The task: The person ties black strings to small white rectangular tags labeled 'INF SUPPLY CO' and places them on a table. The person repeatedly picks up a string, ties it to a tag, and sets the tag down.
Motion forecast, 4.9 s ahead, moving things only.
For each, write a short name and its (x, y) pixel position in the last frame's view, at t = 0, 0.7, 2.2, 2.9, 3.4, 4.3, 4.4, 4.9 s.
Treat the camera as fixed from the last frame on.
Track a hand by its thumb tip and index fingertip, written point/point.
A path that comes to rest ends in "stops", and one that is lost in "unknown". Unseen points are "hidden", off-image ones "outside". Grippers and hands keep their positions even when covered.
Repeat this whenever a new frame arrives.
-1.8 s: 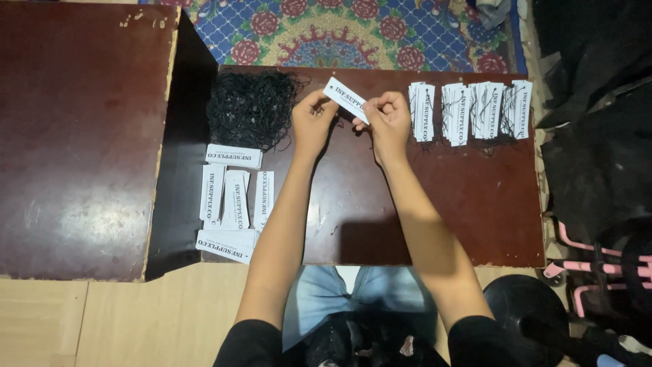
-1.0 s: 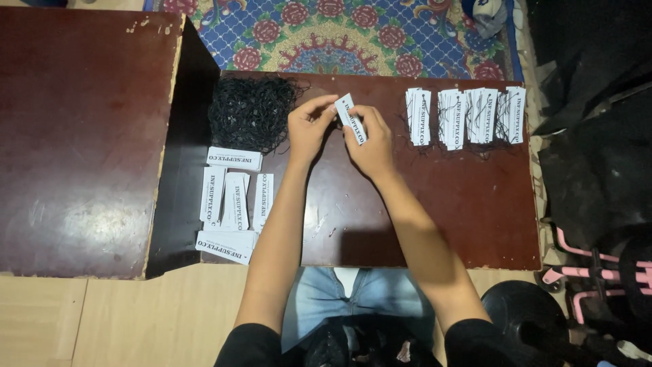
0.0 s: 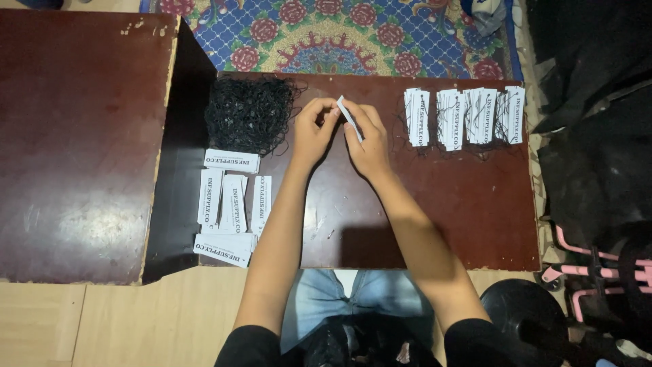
white INF SUPPLY CO tag: (350, 118) (352, 118) (336, 114) (344, 116) (415, 89) (435, 121) stops
thin black string: hidden hidden (333, 125) (343, 113) hidden hidden hidden hidden
left hand: (337, 110)/(337, 107) (340, 114)/(341, 109) (322, 101)/(320, 99) (333, 108)/(333, 103) (317, 100)/(327, 106) stops
right hand: (348, 125)/(344, 100) (350, 119)/(348, 107) (332, 143)/(334, 140) (338, 127)/(349, 119) (398, 103)/(415, 98) (508, 123)/(525, 114) (505, 117)/(523, 107) (438, 140)/(457, 140)

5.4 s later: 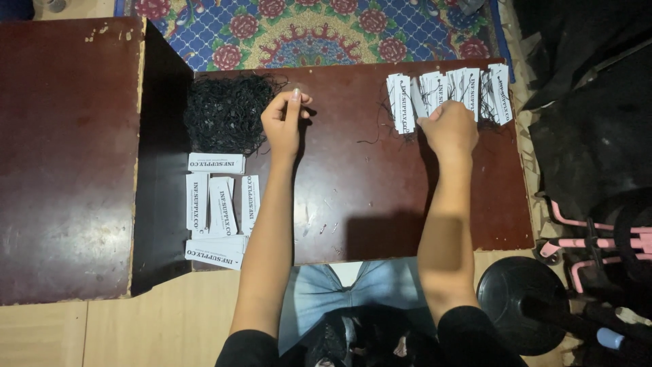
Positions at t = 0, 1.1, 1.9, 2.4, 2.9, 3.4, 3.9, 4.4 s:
white INF SUPPLY CO tag: (418, 100) (407, 98) (404, 95) (404, 92) (403, 98) (402, 104) stops
left hand: (297, 95)/(305, 98) (296, 93)/(305, 97) (295, 93)/(304, 96) (293, 92)/(303, 96) (252, 91)/(263, 98) (282, 105)/(272, 99) (298, 107)/(294, 107) (319, 109)/(315, 108)
right hand: (419, 122)/(434, 125) (395, 118)/(414, 119) (397, 102)/(409, 103) (395, 98)/(407, 96) (374, 100)/(385, 96) (317, 141)/(318, 128) (322, 128)/(323, 106) (338, 110)/(338, 107)

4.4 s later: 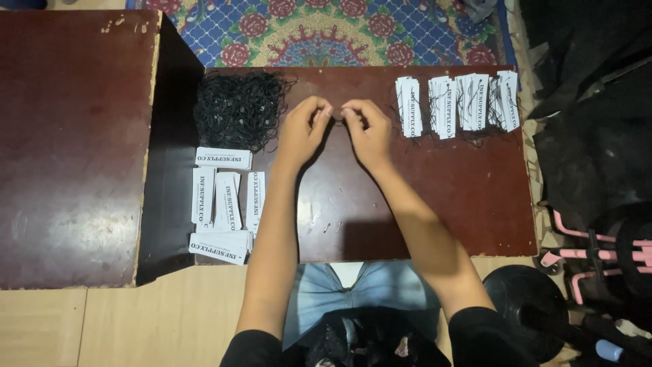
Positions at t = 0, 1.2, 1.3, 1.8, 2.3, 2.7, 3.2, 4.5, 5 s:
white INF SUPPLY CO tag: (256, 200) (256, 200) (256, 200) (256, 200) (256, 200) (256, 200) (252, 212) (362, 96) (360, 97)
thin black string: (337, 114) (354, 122) (353, 122) (333, 118) (321, 112) (330, 117) (332, 117) hidden hidden
left hand: (329, 109)/(324, 108) (347, 131)/(350, 120) (347, 137)/(353, 124) (324, 105)/(327, 103) (315, 94)/(316, 83) (326, 103)/(329, 95) (331, 104)/(335, 97) (339, 114)/(336, 109) (339, 114)/(334, 108)
right hand: (347, 112)/(347, 108) (377, 99)/(370, 99) (375, 100)/(369, 99) (367, 105)/(360, 105) (313, 141)/(311, 135) (254, 196)/(264, 171) (255, 177)/(253, 172) (371, 92)/(381, 80) (366, 94)/(378, 81)

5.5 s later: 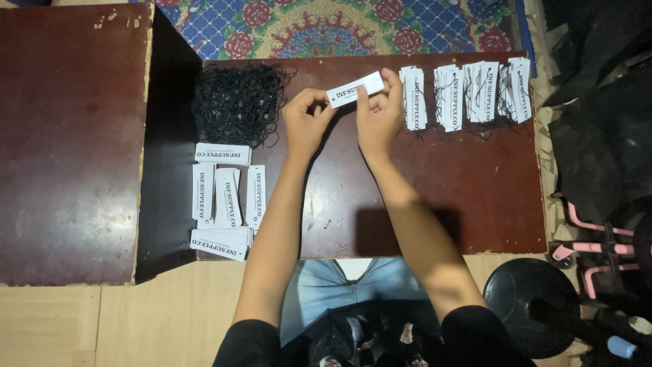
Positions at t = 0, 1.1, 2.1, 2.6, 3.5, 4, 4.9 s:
white INF SUPPLY CO tag: (356, 90) (349, 89) (348, 90) (350, 91) (386, 82) (374, 84) (343, 92)
left hand: (334, 102)/(329, 98) (332, 102)/(334, 91) (331, 97)/(337, 78) (329, 97)/(337, 80) (358, 122)/(357, 114) (355, 114)/(351, 113) (340, 99)/(338, 96)
right hand: (361, 87)/(383, 68) (339, 111)/(339, 87) (358, 92)/(358, 87) (360, 92)/(361, 88) (404, 80)/(406, 74) (391, 82)/(391, 77) (351, 96)/(349, 89)

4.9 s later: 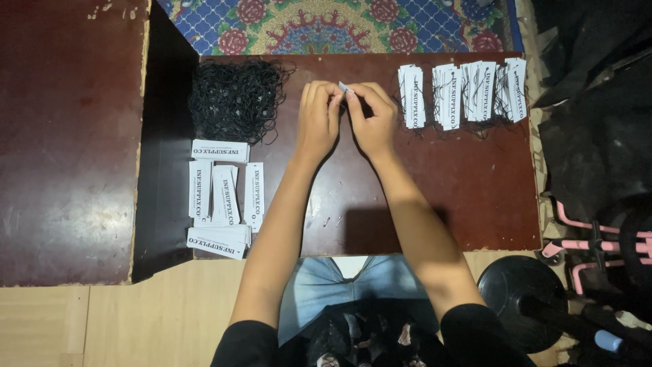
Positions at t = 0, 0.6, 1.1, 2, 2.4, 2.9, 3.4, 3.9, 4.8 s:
white INF SUPPLY CO tag: (344, 89) (345, 93) (332, 91) (315, 90) (325, 96) (353, 76) (427, 78) (414, 93) (416, 93)
thin black string: hidden hidden (330, 92) (317, 92) (325, 97) hidden hidden hidden hidden
left hand: (340, 96)/(338, 94) (340, 97)/(339, 94) (311, 83)/(312, 83) (290, 79)/(293, 76) (307, 82)/(306, 79) (308, 81)/(310, 78) stops
right hand: (351, 94)/(349, 87) (350, 95)/(352, 93) (353, 103)/(356, 102) (339, 110)/(339, 107) (327, 114)/(339, 98) (351, 97)/(361, 87) (422, 100)/(434, 96) (403, 112)/(420, 108) (407, 113)/(421, 106)

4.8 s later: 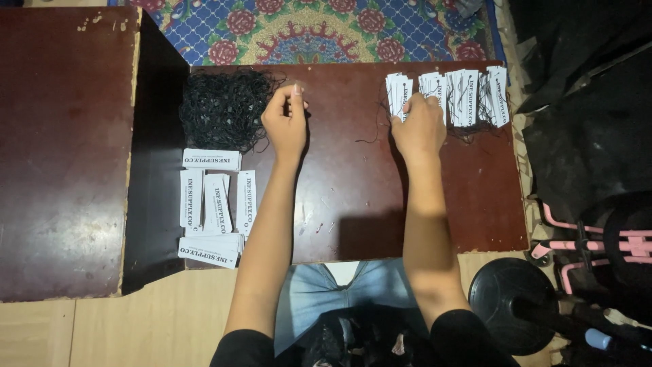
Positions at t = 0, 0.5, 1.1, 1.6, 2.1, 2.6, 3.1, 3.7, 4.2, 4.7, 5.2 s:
white INF SUPPLY CO tag: (246, 200) (246, 200) (246, 200) (246, 200) (246, 200) (246, 200) (246, 200) (246, 200) (251, 202) (338, 110) (343, 118)
thin black string: hidden hidden hidden (273, 91) (333, 101) (323, 94) (319, 97) (336, 98) (339, 99) (334, 92) (328, 93)
left hand: (297, 89)/(303, 90) (329, 110)/(327, 112) (331, 114)/(327, 112) (322, 107)/(320, 106) (327, 111)/(326, 96) (297, 85)/(288, 67) (316, 95)/(317, 90) (325, 102)/(324, 101) (329, 106)/(327, 105) (323, 109)/(322, 100) (322, 103)/(320, 99)
right hand: (395, 119)/(408, 112) (367, 101)/(375, 101) (266, 142)/(269, 144) (275, 110)/(273, 108) (354, 90)/(356, 87) (355, 88)/(357, 85) (320, 98)/(324, 98) (241, 179)/(245, 158) (252, 193)/(250, 169) (343, 103)/(341, 102) (343, 115)/(346, 109)

